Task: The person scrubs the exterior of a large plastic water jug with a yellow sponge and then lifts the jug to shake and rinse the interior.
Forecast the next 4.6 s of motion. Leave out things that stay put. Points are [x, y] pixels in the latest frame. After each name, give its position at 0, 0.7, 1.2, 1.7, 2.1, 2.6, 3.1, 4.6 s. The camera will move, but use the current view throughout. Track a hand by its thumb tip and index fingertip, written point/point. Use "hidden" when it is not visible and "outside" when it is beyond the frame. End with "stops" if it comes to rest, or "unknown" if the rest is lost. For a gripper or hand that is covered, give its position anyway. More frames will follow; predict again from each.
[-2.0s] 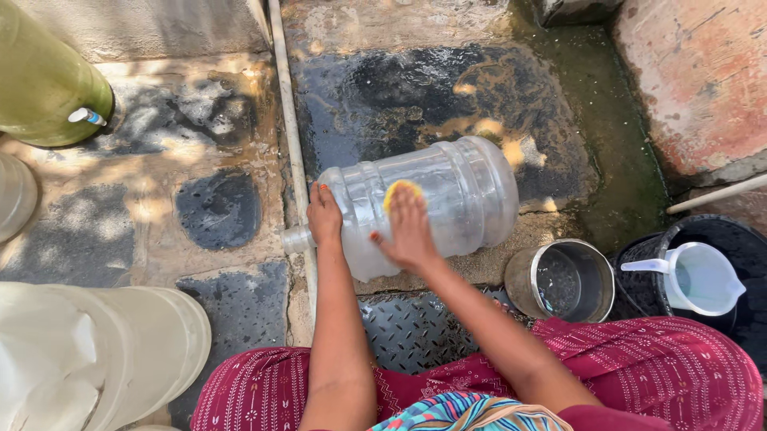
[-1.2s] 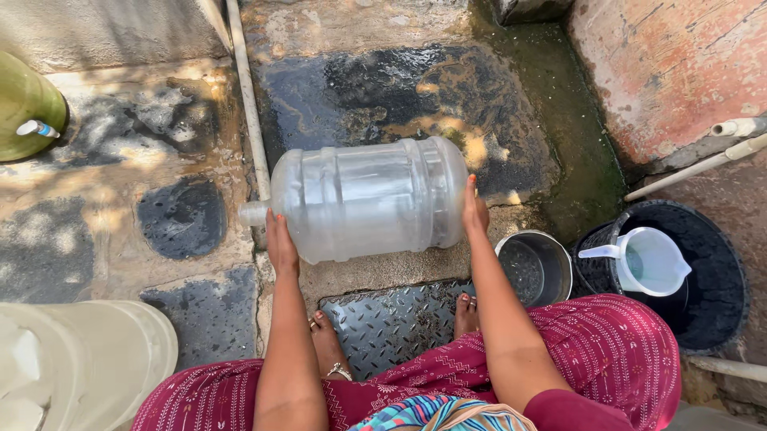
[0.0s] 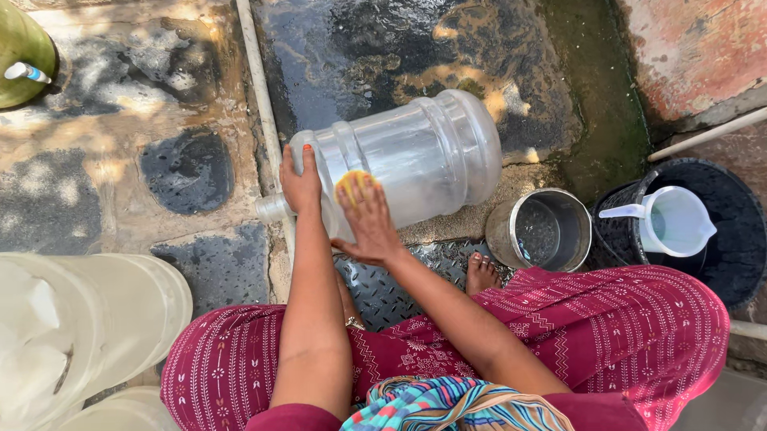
large clear plastic water jug: [393, 165] [385, 149] [390, 170] [385, 167] [392, 162] [388, 163] [382, 158] [387, 172]
yellow sponge: [355, 187] [496, 140] [357, 150] [389, 161] [403, 157] [420, 152] [351, 186] [451, 155]
left hand: [309, 150]/[285, 146] [297, 164]/[279, 160] [310, 156]/[272, 172] [317, 151]/[289, 141] [307, 150]/[295, 142] [316, 147]/[295, 141] [307, 150]/[285, 144] [313, 153]/[291, 151]
right hand: [333, 237]/[346, 185] [471, 134]/[489, 144] [339, 187]/[348, 144] [374, 204]/[375, 163] [309, 110]/[320, 120] [396, 192]/[408, 149] [340, 238]/[346, 190] [431, 184]/[454, 150]

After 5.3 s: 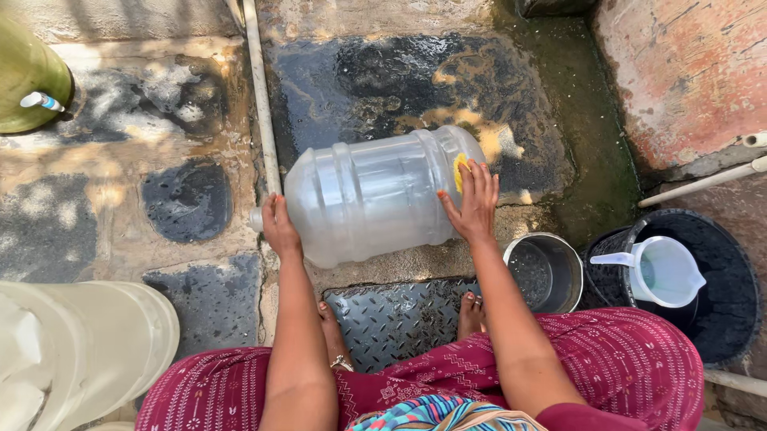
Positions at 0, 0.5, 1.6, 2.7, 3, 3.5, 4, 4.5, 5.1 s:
large clear plastic water jug: [381, 195] [387, 212] [394, 212] [362, 220] [390, 233] [403, 226] [403, 202] [376, 212] [385, 241]
yellow sponge: [463, 172] [495, 190] [304, 237] [499, 316] stops
left hand: [282, 199]/[276, 195] [308, 200]/[284, 213] [276, 214]/[299, 218] outside [313, 233]/[262, 157] [329, 195]/[287, 137] [318, 158]/[290, 126] outside outside
right hand: [444, 191]/[465, 165] [480, 176]/[495, 191] [297, 278]/[286, 242] [595, 173]/[540, 139] [501, 215]/[468, 205] [512, 201]/[487, 188] [525, 210]/[504, 198] [659, 191]/[557, 164] [621, 215]/[592, 172]

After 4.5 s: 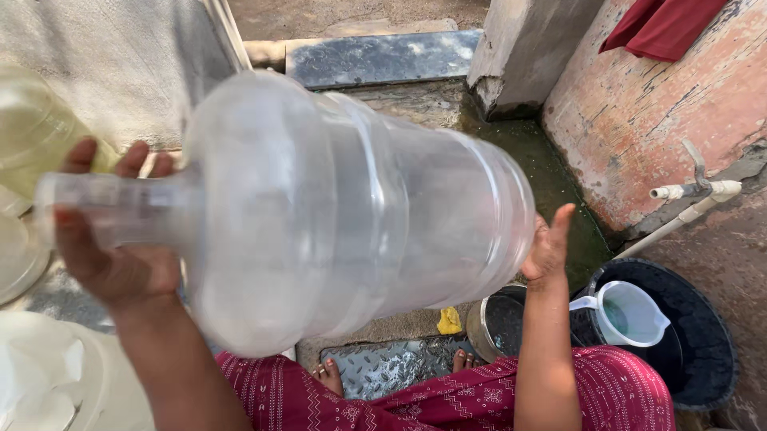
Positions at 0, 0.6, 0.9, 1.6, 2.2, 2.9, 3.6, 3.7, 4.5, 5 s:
large clear plastic water jug: [354, 213] [359, 230] [379, 233] [374, 219] [376, 232] [382, 218] [380, 222] [392, 220] [392, 205] [376, 203]
left hand: [79, 227]/[100, 165] [95, 321]/[104, 254] [279, 172]/[272, 148] [251, 191]/[248, 174] [236, 215]/[235, 183] [259, 183]/[250, 155] [180, 268]/[184, 220] [98, 349]/[122, 274] [214, 205]/[218, 173] [80, 233]/[89, 165]
right hand: [569, 213]/[503, 203] [546, 232]/[532, 209] [480, 236]/[460, 229] [517, 229]/[505, 223] [521, 243]/[486, 240] [506, 231]/[499, 228] [516, 251]/[505, 236] [546, 253]/[534, 226] [527, 239]/[533, 228] [624, 243]/[553, 212]

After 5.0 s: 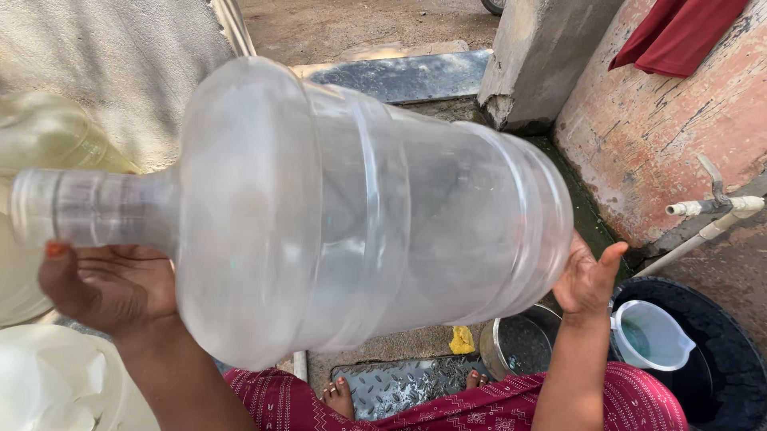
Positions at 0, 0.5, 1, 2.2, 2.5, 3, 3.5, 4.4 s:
large clear plastic water jug: [366, 215] [363, 239] [374, 237] [382, 256] [420, 134] [429, 225] [463, 144] [445, 160]
left hand: [77, 248]/[89, 183] [209, 258]/[189, 220] [268, 208]/[261, 183] [272, 180]/[246, 168] [209, 200]/[227, 196] [273, 222]/[278, 244] [218, 207]/[219, 203] [243, 216]/[235, 206]
right hand: [616, 252]/[547, 222] [520, 249]/[504, 235] [490, 249]/[476, 243] [482, 258]/[473, 256] [599, 160]/[620, 110] [555, 215]/[564, 198] [685, 228]/[647, 180] [664, 222]/[637, 176]

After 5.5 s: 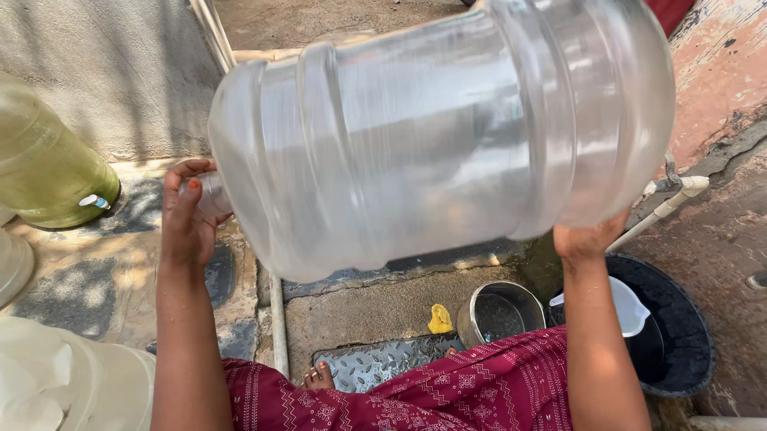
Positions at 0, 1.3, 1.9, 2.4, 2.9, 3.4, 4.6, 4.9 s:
large clear plastic water jug: [431, 132] [415, 182] [387, 179] [413, 178] [385, 242] [410, 177] [394, 196] [396, 246]
left hand: [205, 188]/[197, 179] [197, 187]/[211, 195] [210, 199]/[203, 187] [205, 194]/[216, 197] [249, 217]/[237, 234] [182, 195]/[183, 196] [224, 200]/[230, 217] [257, 221]/[259, 246]
right hand: [611, 185]/[578, 154] [582, 201]/[541, 177] [552, 193]/[536, 167] [589, 190]/[546, 171] [491, 210]/[490, 222] [574, 197]/[539, 173] [562, 198]/[528, 184] [499, 209]/[499, 211]

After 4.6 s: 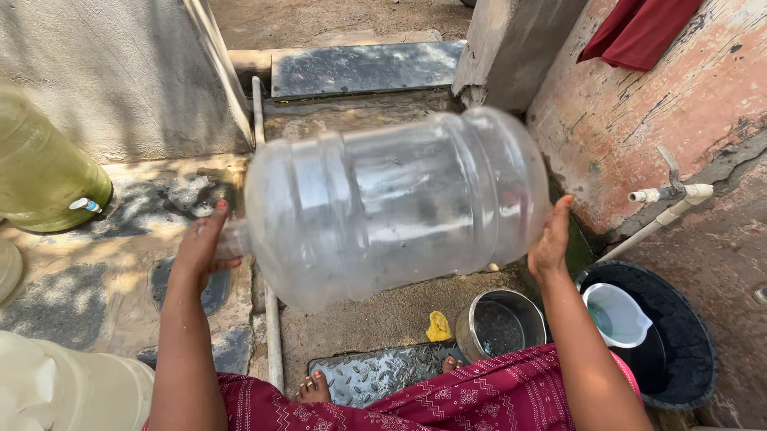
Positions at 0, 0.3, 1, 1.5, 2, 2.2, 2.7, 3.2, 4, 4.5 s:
large clear plastic water jug: [393, 206] [396, 256] [396, 203] [392, 166] [391, 197] [394, 272] [427, 161] [398, 255] [401, 190] [396, 227]
left hand: [219, 212]/[227, 228] [253, 232]/[256, 257] [229, 216]/[226, 227] [191, 209]/[173, 196] [212, 208]/[219, 218] [248, 234]/[249, 268] [187, 202]/[185, 189] [231, 225]/[239, 250] [201, 206]/[220, 216] [228, 220]/[232, 235]
right hand: [565, 207]/[530, 192] [500, 217]/[500, 219] [560, 209]/[531, 195] [583, 210]/[562, 174] [567, 207]/[536, 189] [489, 225]/[489, 242] [595, 214]/[570, 177] [521, 211]/[500, 222] [567, 214]/[538, 191] [521, 214]/[517, 210]

